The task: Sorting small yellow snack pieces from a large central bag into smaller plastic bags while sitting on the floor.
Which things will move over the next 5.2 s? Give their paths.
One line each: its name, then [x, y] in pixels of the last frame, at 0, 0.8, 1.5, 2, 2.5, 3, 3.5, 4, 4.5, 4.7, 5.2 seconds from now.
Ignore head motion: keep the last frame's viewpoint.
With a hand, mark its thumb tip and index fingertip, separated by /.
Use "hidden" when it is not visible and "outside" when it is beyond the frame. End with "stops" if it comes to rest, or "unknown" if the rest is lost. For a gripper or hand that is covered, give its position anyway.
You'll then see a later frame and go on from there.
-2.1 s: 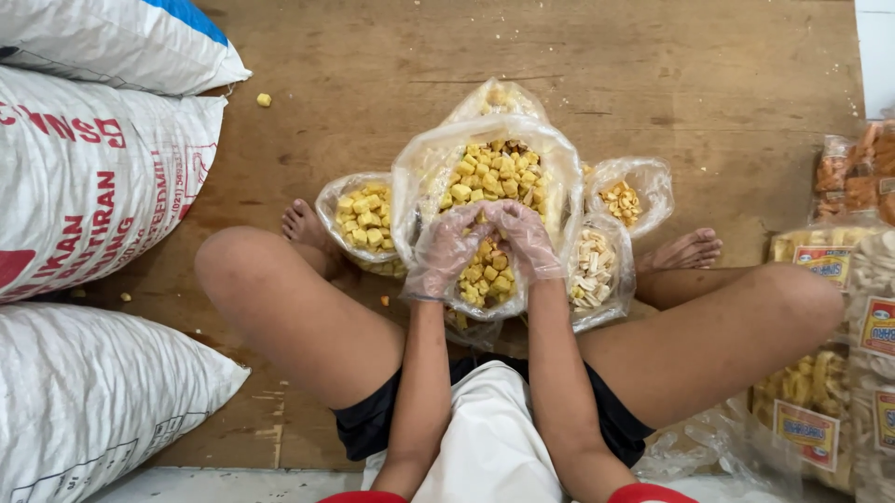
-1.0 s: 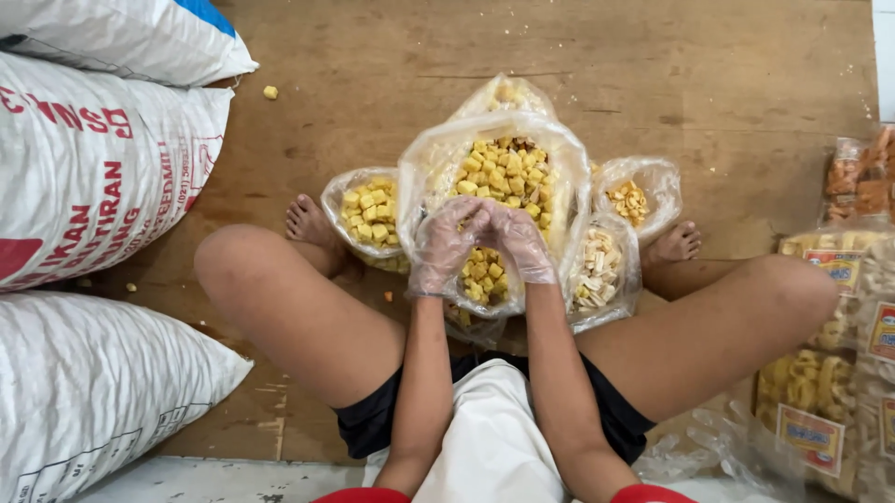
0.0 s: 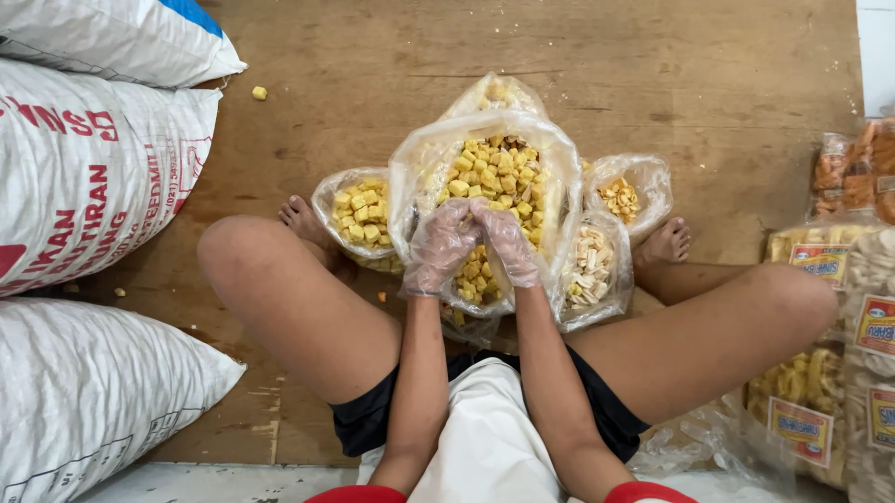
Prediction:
yellow snack cube: hidden hidden hidden hidden hidden hidden hidden hidden [509, 204] [495, 210] [480, 232]
left hand: [472, 205]/[455, 195] [387, 198]/[333, 192] [473, 219]/[472, 184] [482, 213]/[468, 205] [480, 213]/[470, 204] [400, 205]/[372, 186] [476, 212]/[478, 204] [459, 203]/[452, 184] [335, 205]/[316, 191] [432, 197]/[426, 212] [446, 216]/[474, 211]
right hand: [468, 202]/[459, 216] [473, 230]/[482, 216] [461, 224]/[468, 201] [471, 231]/[470, 221] [469, 229]/[474, 215] [470, 233]/[481, 222] [481, 203]/[497, 198] [503, 192]/[503, 189] [518, 189]/[508, 191] [500, 188]/[488, 196] [476, 204]/[463, 207]

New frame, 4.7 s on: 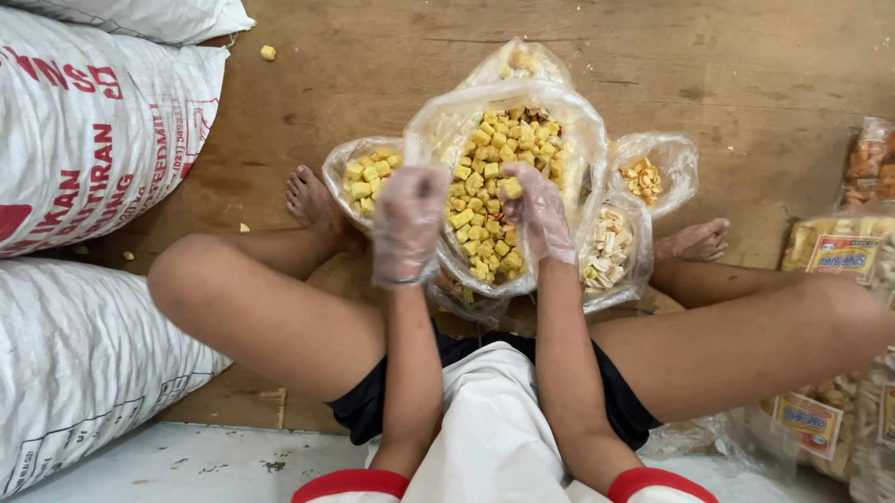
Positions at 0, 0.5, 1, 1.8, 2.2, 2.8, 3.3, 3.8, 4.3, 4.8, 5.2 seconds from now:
yellow snack cube: [510, 187] [495, 211] hidden hidden hidden hidden hidden hidden hidden hidden hidden
left hand: [446, 171]/[439, 187] [461, 192]/[489, 188] [349, 159]/[304, 171] [469, 211]/[465, 224] [463, 225]/[471, 225] [317, 173]/[306, 167] [491, 204]/[491, 198] [390, 173]/[370, 168] [455, 183]/[458, 181] [496, 203]/[497, 197] [516, 207]/[517, 203]
right hand: [517, 164]/[503, 173] [491, 180]/[478, 183] [487, 213]/[490, 205] [463, 227]/[465, 218] [472, 235]/[476, 227] [484, 198]/[482, 186] [501, 191]/[497, 168] [486, 215]/[478, 201] [480, 230]/[481, 223] [599, 202]/[608, 189] [656, 193]/[678, 178]

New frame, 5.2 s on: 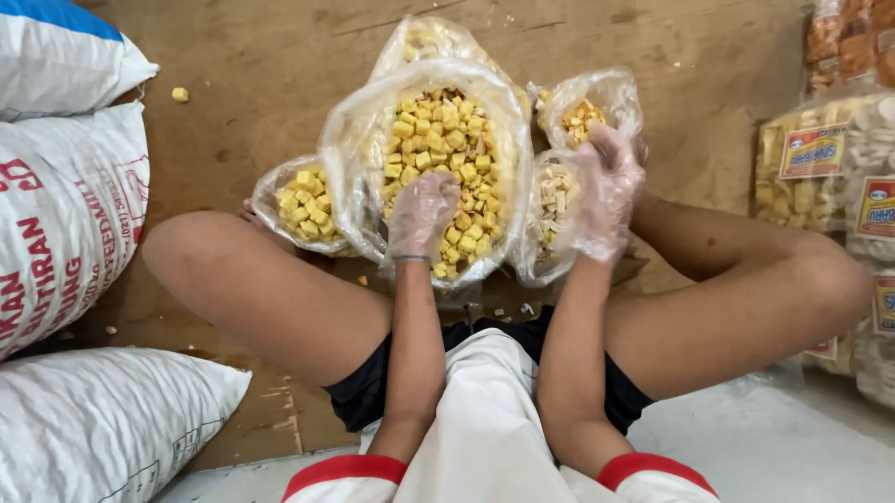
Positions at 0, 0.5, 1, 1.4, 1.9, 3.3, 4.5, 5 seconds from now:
left hand: [452, 191]/[454, 186] [453, 203]/[456, 191] [429, 183]/[419, 185] [237, 203]/[226, 205] [381, 201]/[378, 211] [321, 193]/[332, 188] [427, 192]/[432, 187] [461, 208]/[460, 208]
right hand: [578, 147]/[599, 126] [459, 191]/[464, 175] [450, 198]/[463, 171] [440, 210]/[446, 188] [408, 190]/[414, 173] [441, 218]/[453, 216] [524, 192]/[528, 187] [450, 171]/[450, 156]

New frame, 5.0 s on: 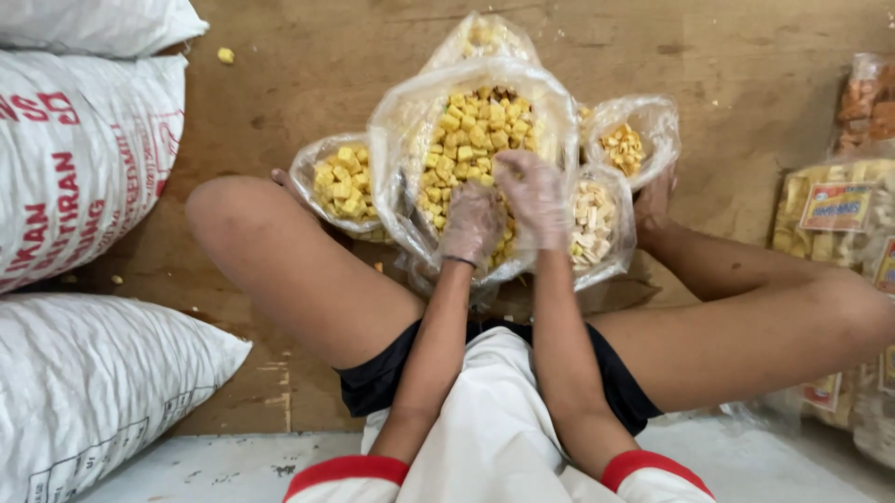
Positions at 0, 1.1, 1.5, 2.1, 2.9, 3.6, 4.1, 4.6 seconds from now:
left hand: [492, 211]/[490, 211] [485, 197]/[481, 201] [480, 189]/[472, 165] [470, 195]/[475, 194] [456, 199]/[462, 193] [470, 195]/[471, 193] [473, 200]/[470, 193] [476, 192]/[480, 188]
right hand: [493, 173]/[494, 158] [488, 172]/[494, 170] [484, 188]/[496, 205] [474, 199]/[483, 196] [465, 186]/[472, 199] [474, 185]/[478, 195] [477, 186]/[477, 192] [500, 186]/[489, 181]

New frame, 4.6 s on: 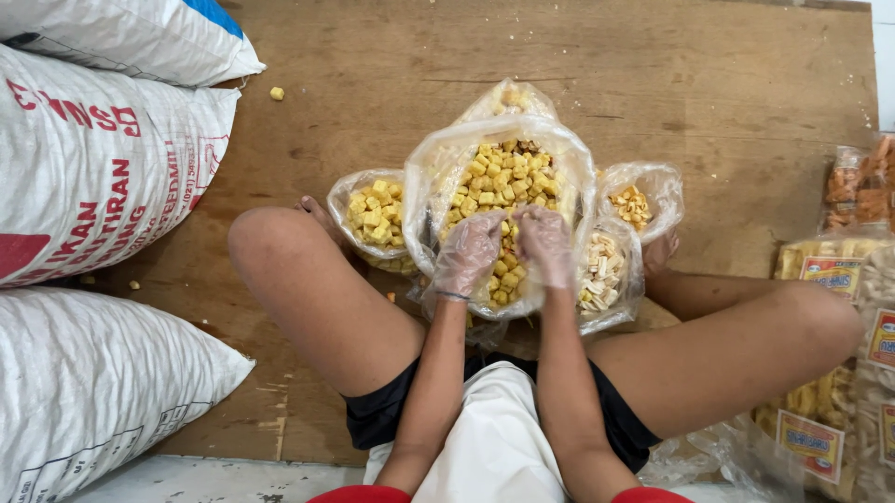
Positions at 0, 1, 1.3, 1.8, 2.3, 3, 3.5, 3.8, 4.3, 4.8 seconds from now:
round pale yellow cracker: hidden hidden hidden hidden hidden [484, 221] [484, 221] [487, 224] [494, 216] [510, 213]
left hand: [498, 230]/[502, 227] [480, 232]/[442, 204] [489, 234]/[458, 198] [495, 228]/[445, 200] [477, 197]/[449, 199] [475, 222]/[472, 230] [483, 237]/[478, 240] [485, 235]/[482, 219] [482, 218]/[481, 214] [502, 216]/[502, 214]
right hand: [522, 225]/[512, 220] [577, 294]/[567, 279] [560, 269]/[560, 257] [496, 227]/[525, 199] [512, 213]/[527, 187] [484, 234]/[487, 225] [500, 255]/[496, 225] [506, 232]/[506, 218] [499, 225]/[510, 205] [511, 218]/[516, 208]

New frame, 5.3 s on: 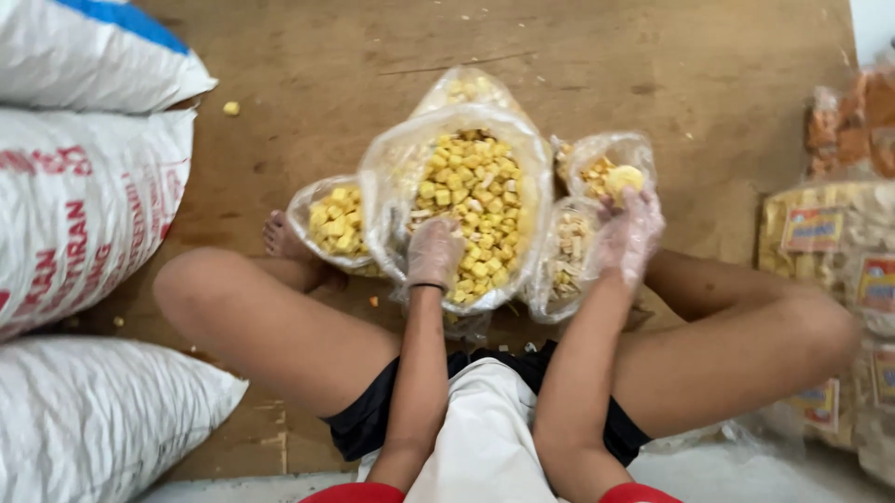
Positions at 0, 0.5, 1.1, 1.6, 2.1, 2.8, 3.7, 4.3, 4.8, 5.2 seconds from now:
round pale yellow cracker: [624, 182] [567, 156] hidden hidden hidden hidden hidden hidden hidden hidden
small white snack stick: hidden hidden [395, 236] [445, 198] [452, 214] hidden hidden hidden hidden hidden
left hand: [459, 238]/[459, 228] [396, 244]/[396, 246] [402, 244]/[398, 227] [456, 206]/[458, 185] [456, 220]/[458, 208] [461, 205]/[462, 194] [491, 216]/[496, 202] [475, 217]/[477, 220] [464, 204]/[464, 213] [468, 191]/[466, 189]
right hand: [626, 189]/[635, 184] [572, 156]/[575, 146] [492, 185]/[490, 157] [446, 220]/[444, 187] [458, 228]/[454, 204] [454, 225]/[458, 223] [509, 220]/[508, 202] [477, 183]/[475, 182] [470, 188]/[471, 178] [462, 199]/[465, 183]

